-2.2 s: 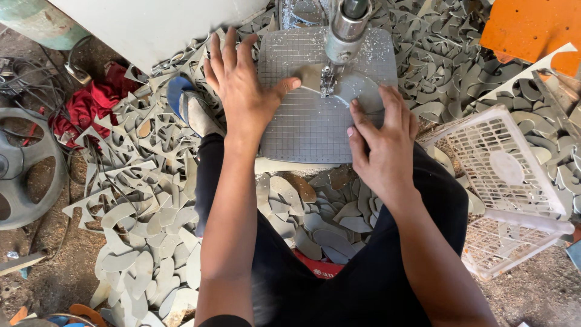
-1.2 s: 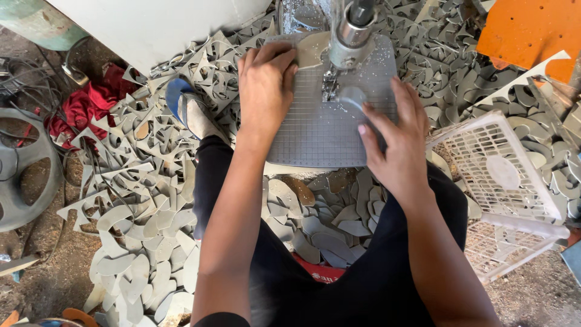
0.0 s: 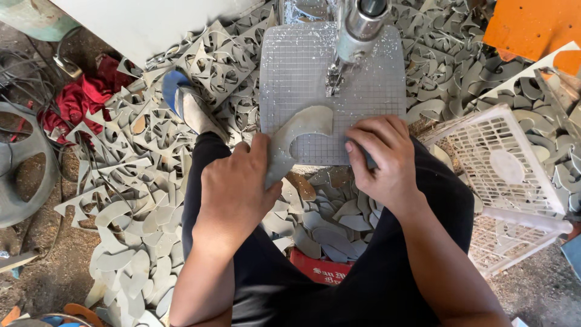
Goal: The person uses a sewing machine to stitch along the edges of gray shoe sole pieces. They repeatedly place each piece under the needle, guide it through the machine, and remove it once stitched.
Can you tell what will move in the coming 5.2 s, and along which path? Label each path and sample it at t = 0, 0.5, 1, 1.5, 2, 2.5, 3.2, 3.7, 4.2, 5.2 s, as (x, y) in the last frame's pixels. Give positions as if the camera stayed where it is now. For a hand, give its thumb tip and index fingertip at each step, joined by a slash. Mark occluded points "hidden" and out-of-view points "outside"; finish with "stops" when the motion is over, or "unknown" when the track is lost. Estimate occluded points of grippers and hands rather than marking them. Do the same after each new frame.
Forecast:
gray curved sole piece: (287, 133) (295, 124) (299, 115) (298, 123) (451, 155) hidden hidden hidden hidden hidden
gray curved sole piece: hidden hidden hidden hidden hidden hidden hidden hidden (333, 234) (343, 129)
left hand: (277, 186)/(259, 146) (311, 135)/(299, 107) (313, 123)/(302, 104) (314, 130)/(297, 110) (346, 155)/(342, 135) (341, 232)/(335, 215) (340, 204)/(335, 187) (335, 201)/(325, 193) (334, 227)/(335, 223) (323, 131)/(316, 111)
right hand: (347, 143)/(347, 133) (338, 148)/(335, 130) (337, 144)/(336, 123) (346, 138)/(344, 123) (487, 148)/(490, 133) (427, 168)/(423, 157) (314, 225)/(330, 222) (311, 218)/(325, 213) (349, 214)/(346, 204) (360, 156)/(361, 120)

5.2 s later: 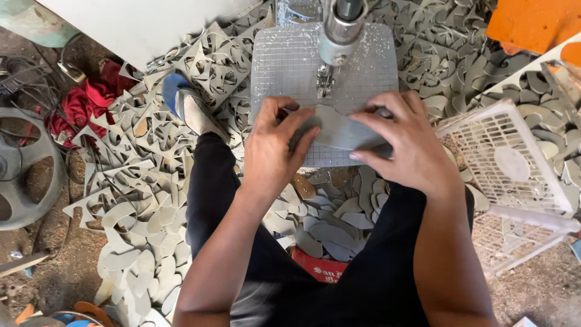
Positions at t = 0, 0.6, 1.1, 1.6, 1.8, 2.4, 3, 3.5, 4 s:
gray curved sole piece: (338, 130) (334, 121) (335, 119) (335, 119) (334, 118) (334, 115) (332, 112) (332, 109) (332, 107)
left hand: (316, 132)/(309, 112) (324, 139)/(309, 108) (325, 137)/(309, 105) (326, 136)/(309, 104) (326, 134)/(309, 103) (324, 130)/(309, 99) (325, 128)/(307, 92) (332, 125)/(306, 83) (331, 120)/(307, 77)
right hand: (356, 156)/(356, 120) (348, 150)/(353, 116) (348, 147)/(351, 114) (347, 146)/(352, 112) (346, 145)/(353, 111) (343, 140)/(354, 111) (339, 137)/(355, 109) (335, 135)/(353, 108) (332, 132)/(353, 104)

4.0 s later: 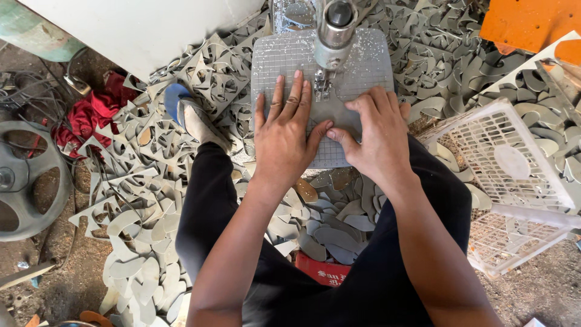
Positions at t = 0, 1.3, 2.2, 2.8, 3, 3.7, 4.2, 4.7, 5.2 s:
gray curved sole piece: (330, 110) (331, 106) (331, 107) (330, 105) (330, 104) (326, 105) (322, 102) stops
left hand: (330, 123)/(305, 82) (324, 110)/(302, 65) (324, 125)/(307, 86) (321, 117)/(307, 81) (319, 114)/(308, 78) (314, 101)/(313, 67) (309, 94)/(311, 66) (327, 142)/(302, 97) (326, 139)/(304, 88)
right hand: (331, 134)/(351, 107) (320, 126)/(344, 106) (337, 146)/(353, 110) (335, 140)/(351, 119) (330, 140)/(347, 120) (329, 149)/(347, 119) (316, 148)/(346, 89) (314, 153)/(344, 94) (326, 150)/(347, 91)

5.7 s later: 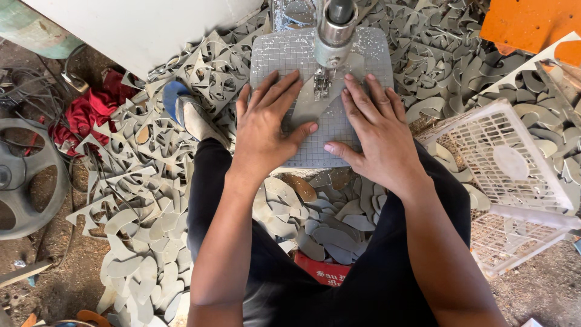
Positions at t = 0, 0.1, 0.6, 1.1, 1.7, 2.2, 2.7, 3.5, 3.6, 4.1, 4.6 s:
gray curved sole piece: (321, 94) (322, 93) (322, 88) (323, 85) (323, 82) (324, 76) (337, 62) (287, 60) (286, 61) (292, 132) (496, 159)
left hand: (314, 130)/(300, 82) (311, 127)/(298, 82) (302, 116)/(293, 82) (300, 105)/(292, 82) (301, 92)/(284, 66) (305, 84)/(300, 57) (304, 76)/(298, 57) (292, 108)/(280, 102) (294, 107)/(287, 78) (314, 176)/(307, 175) (338, 223)/(342, 201)
right hand: (327, 148)/(348, 91) (328, 147)/(349, 94) (332, 148)/(346, 102) (334, 147)/(344, 106) (335, 150)/(338, 115) (335, 143)/(333, 115) (344, 124)/(355, 91) (414, 103)/(432, 81) (412, 99)/(425, 81) (325, 173)/(315, 145) (486, 195)/(510, 170)

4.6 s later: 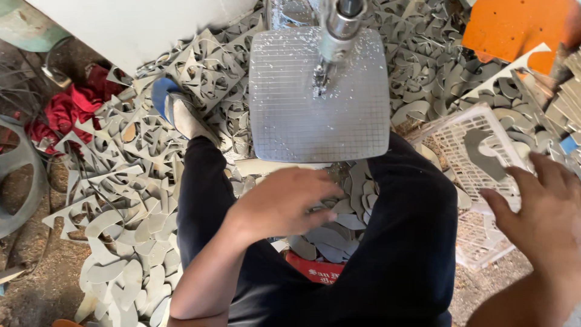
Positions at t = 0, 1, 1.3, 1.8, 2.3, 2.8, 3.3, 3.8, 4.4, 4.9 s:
gray curved sole piece: hidden hidden hidden (357, 196) (332, 133) (355, 127) (338, 130) (332, 110) (333, 106) (333, 104)
left hand: (335, 218)/(338, 197) (323, 220)/(325, 206) (326, 215)/(327, 205) (326, 179)/(329, 171) (303, 126)/(299, 118) (340, 155)/(337, 133) (307, 146)/(311, 127) (306, 130)/(299, 111) (313, 127)/(303, 113) (313, 125)/(303, 112)
right hand: (472, 191)/(494, 167) (313, 209)/(328, 202) (315, 206)/(327, 198) (376, 187)/(365, 173) (365, 133)/(359, 117) (369, 163)/(364, 135) (357, 143)/(364, 120) (344, 127)/(351, 103) (347, 117)/(351, 96) (345, 115)/(350, 94)

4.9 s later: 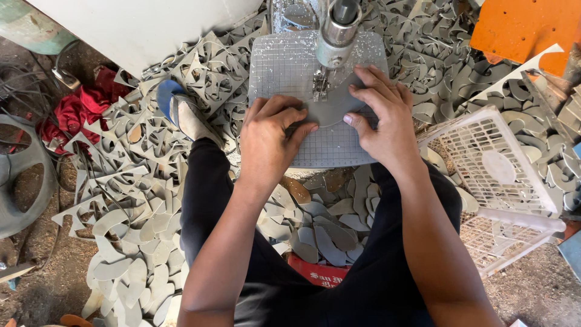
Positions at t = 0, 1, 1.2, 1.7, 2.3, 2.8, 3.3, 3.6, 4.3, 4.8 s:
gray curved sole piece: (334, 107) (329, 105) (327, 103) (325, 102) (323, 104) (325, 106) (325, 106) (324, 104) stops
left hand: (314, 129)/(304, 116) (310, 122)/(303, 106) (306, 119)/(300, 102) (301, 113)/(292, 94) (321, 125)/(293, 94) (334, 125)/(291, 87) (337, 124)/(293, 81) (333, 122)/(293, 76) (322, 118)/(300, 67) (320, 113)/(303, 67)
right hand: (347, 118)/(352, 97) (344, 120)/(355, 99) (341, 122)/(355, 104) (335, 125)/(353, 111) (335, 125)/(350, 117) (350, 132)/(358, 101) (342, 135)/(360, 106) (338, 137)/(360, 108) (327, 138)/(355, 117) (321, 135)/(353, 118)

